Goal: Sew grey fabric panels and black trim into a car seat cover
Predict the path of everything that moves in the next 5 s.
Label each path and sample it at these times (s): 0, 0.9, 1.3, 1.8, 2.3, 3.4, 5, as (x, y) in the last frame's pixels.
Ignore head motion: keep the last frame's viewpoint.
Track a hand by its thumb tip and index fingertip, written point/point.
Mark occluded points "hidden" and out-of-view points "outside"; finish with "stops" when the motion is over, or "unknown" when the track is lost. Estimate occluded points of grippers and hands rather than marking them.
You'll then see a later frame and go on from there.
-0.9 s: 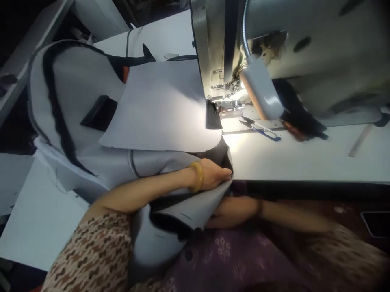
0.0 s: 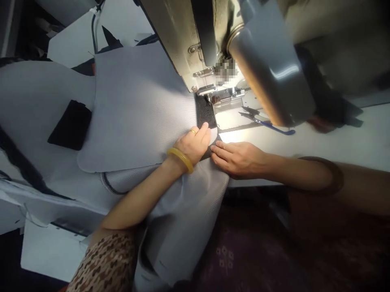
grey fabric seat cover with black trim: (128, 154) (122, 133) (122, 126) (122, 132) (119, 142) hidden (125, 127)
left hand: (204, 137)/(208, 130) (204, 120)/(206, 122) (205, 112)/(205, 115) (203, 114)/(203, 117) (198, 142)/(201, 145) unknown
right hand: (219, 158)/(216, 160) (215, 138)/(210, 137) (216, 129)/(209, 128) (212, 126)/(210, 127) (220, 126)/(212, 118) unknown

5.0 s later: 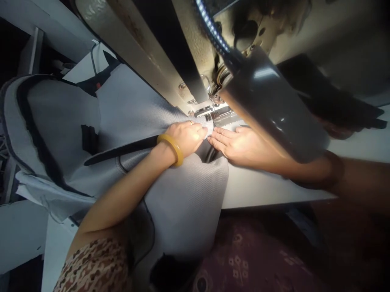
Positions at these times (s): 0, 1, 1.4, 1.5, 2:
grey fabric seat cover with black trim: (128, 154) (129, 154) (121, 156) (115, 153) (117, 164)
left hand: (201, 136)/(201, 137) (203, 133)/(202, 137) (196, 130)/(198, 130) (176, 129)/(187, 126) (210, 138)/(211, 131)

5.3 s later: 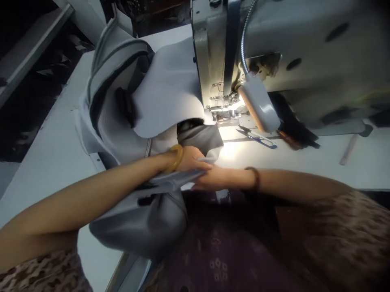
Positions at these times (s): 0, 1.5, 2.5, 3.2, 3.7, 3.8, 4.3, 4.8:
grey fabric seat cover with black trim: (143, 138) (151, 120) (148, 121) (148, 135) (139, 123) (138, 121) (136, 123) (140, 121)
left hand: (213, 166)/(198, 169) (202, 135)/(201, 130) (209, 133)/(207, 134) (153, 116)/(165, 107) (185, 161)/(184, 161) (191, 158)/(184, 152) (204, 130)/(204, 133) (203, 138)/(206, 138)
right hand: (198, 185)/(201, 181) (209, 154)/(202, 137) (215, 141)/(211, 141) (208, 162)/(202, 144) (211, 148)/(209, 147) (212, 146)/(210, 146) (211, 150)/(210, 143) (213, 144)/(211, 146)

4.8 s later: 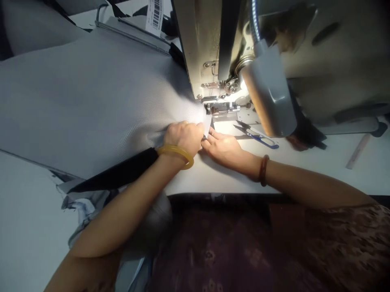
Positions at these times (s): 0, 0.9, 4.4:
grey fabric seat cover with black trim: (113, 114) (112, 103) (111, 143)
left hand: (195, 135)/(198, 134) (201, 131)/(202, 134) (103, 133)/(92, 111)
right hand: (207, 141)/(204, 143) (210, 135)/(204, 140) (161, 278)/(169, 241)

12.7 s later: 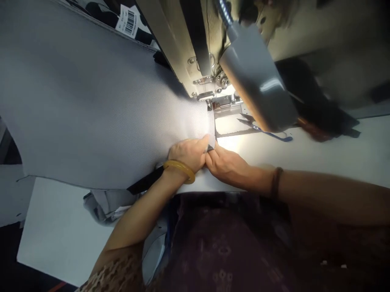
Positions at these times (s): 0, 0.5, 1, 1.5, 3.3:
grey fabric seat cover with black trim: (110, 118) (115, 115) (122, 120) (120, 116) (115, 91)
left hand: (201, 150)/(207, 138) (203, 150)/(209, 141) (204, 150)/(207, 155) (203, 146)/(207, 151) (203, 124)/(208, 127)
right hand: (210, 157)/(207, 153) (210, 159)/(211, 161) (210, 159)/(211, 160) (211, 154)/(210, 155) unknown

